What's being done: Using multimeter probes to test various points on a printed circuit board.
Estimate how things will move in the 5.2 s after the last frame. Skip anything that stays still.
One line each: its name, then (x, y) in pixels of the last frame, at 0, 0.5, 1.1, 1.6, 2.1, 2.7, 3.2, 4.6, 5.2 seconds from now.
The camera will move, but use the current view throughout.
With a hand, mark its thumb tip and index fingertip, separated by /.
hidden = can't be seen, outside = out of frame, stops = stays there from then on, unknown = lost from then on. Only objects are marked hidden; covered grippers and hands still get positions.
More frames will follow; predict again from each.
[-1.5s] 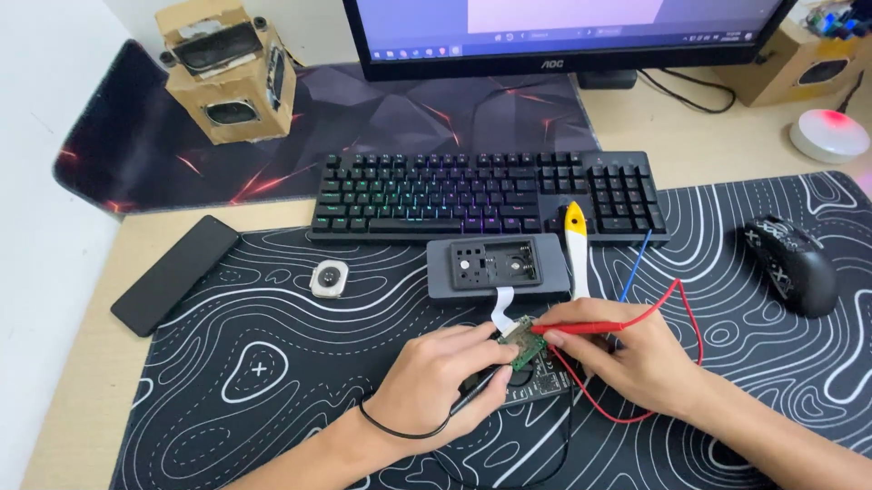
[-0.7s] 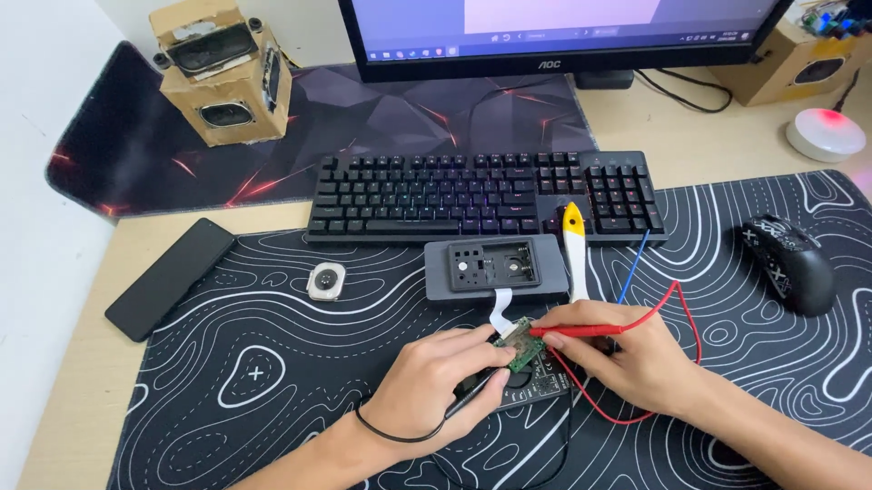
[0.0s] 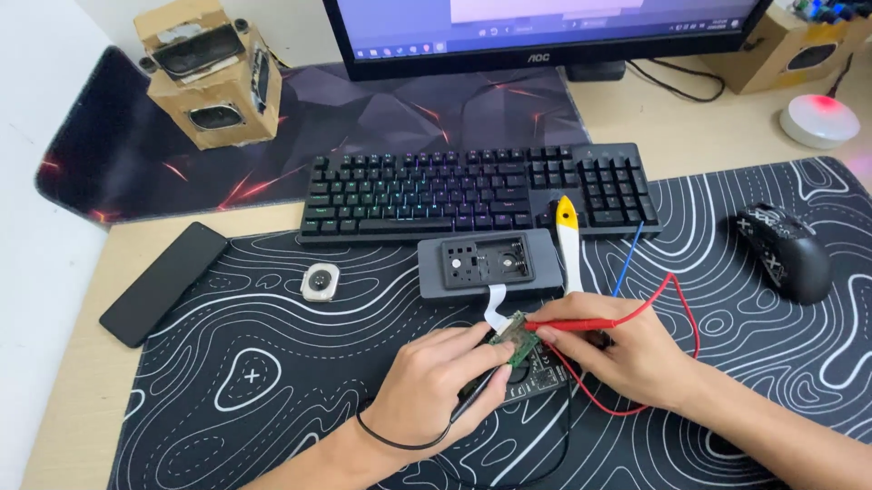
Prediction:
red multimeter probe: (572, 324) (572, 324) (571, 331) (572, 331) (573, 328) (572, 328) (573, 328) (619, 25) (617, 26)
black AOC monitor: (538, 30) (538, 30) (538, 30) (538, 30) (538, 30) (538, 30) (538, 30) outside outside
right hand: (546, 337)/(530, 318) (544, 336)/(527, 318) (545, 339)/(530, 326) (547, 342)/(532, 325) (544, 339)/(527, 325) (544, 338)/(527, 326) (546, 337)/(528, 323) (627, 3)/(596, 20) (632, 4)/(594, 35)

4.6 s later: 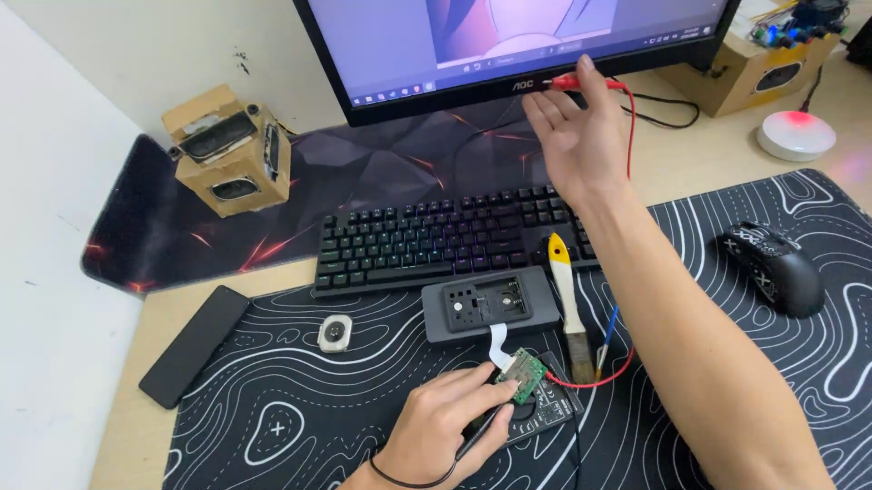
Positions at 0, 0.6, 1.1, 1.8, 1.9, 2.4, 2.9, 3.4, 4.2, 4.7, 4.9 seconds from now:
red multimeter probe: (583, 82) (580, 86) (582, 85) (545, 142) (525, 181) (577, 346) (579, 358) stops
black AOC monitor: (518, 45) (509, 53) (511, 54) (511, 76) stops
right hand: (586, 65)/(563, 78) (589, 68)/(561, 93) (590, 66)/(567, 95) (537, 128)/(525, 132) (516, 174)/(506, 195) (550, 362)/(535, 347) (548, 368)/(535, 357) stops

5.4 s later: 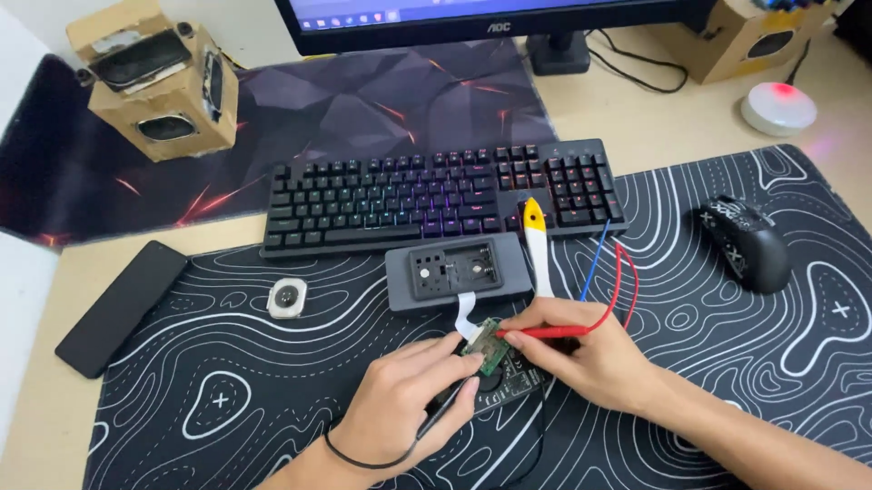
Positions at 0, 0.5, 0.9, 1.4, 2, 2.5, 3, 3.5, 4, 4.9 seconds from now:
right hand: (512, 342)/(498, 332) (512, 342)/(500, 332) (513, 342)/(499, 332) (513, 342)/(501, 332) (516, 336)/(504, 326) (517, 340)/(505, 334) (520, 347)/(509, 344) (517, 352)/(506, 348) (520, 347)/(510, 340) (517, 350)/(502, 333)

